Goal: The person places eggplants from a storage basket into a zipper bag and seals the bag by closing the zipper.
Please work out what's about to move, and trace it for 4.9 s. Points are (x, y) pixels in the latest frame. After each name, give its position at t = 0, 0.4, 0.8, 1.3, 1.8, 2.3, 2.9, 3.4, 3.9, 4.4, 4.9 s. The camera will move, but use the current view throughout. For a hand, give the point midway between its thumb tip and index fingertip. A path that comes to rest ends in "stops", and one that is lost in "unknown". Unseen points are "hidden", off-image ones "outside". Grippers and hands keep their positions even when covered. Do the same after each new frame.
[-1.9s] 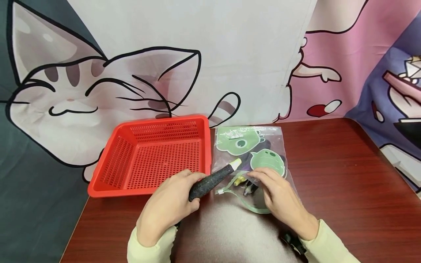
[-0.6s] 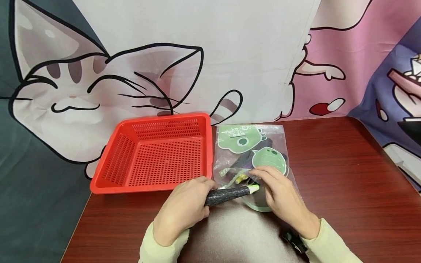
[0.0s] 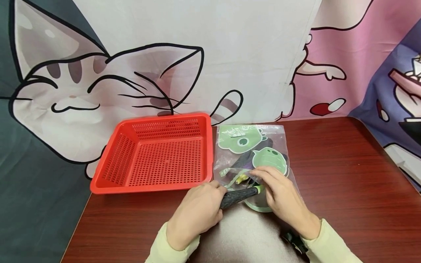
dark eggplant with pale green stem: (236, 197) (243, 195) (249, 194) (253, 190) (257, 190) (259, 187) (260, 185) (263, 184) (264, 181) stops
left hand: (219, 205) (230, 205) (238, 204) (247, 199) (252, 198) (254, 194) (258, 193) (259, 194) (258, 192) (256, 189) (254, 195)

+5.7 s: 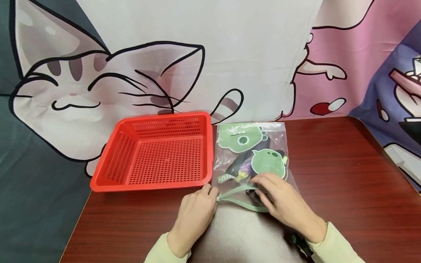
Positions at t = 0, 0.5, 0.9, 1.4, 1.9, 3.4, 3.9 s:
right hand: (253, 188) (246, 195) (232, 199) (220, 200) (219, 200) (228, 200) (230, 200)

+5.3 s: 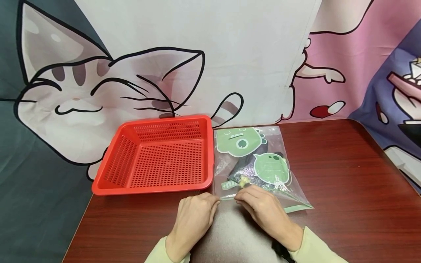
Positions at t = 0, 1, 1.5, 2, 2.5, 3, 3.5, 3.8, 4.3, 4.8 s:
right hand: (236, 202) (239, 201) (243, 202) (247, 202) (250, 202) (251, 201) (253, 201) (255, 201) (257, 201) (259, 201)

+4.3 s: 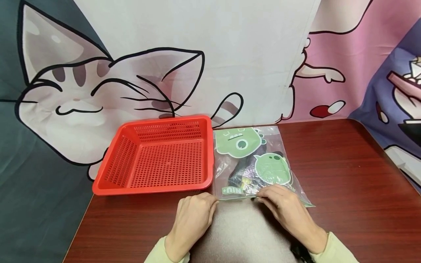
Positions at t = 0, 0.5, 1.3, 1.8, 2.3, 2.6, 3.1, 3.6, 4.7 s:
right hand: (257, 201) (259, 201) (260, 200) (261, 199) (264, 201) (265, 200) (269, 199) (270, 199) (274, 197)

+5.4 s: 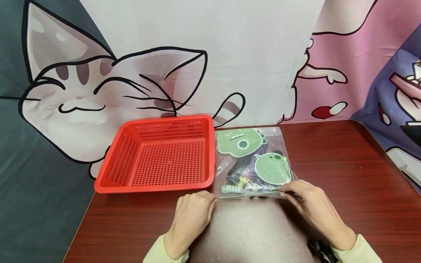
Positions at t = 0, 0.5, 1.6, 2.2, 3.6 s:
right hand: (282, 196) (284, 195) (292, 195) (297, 196) (306, 195)

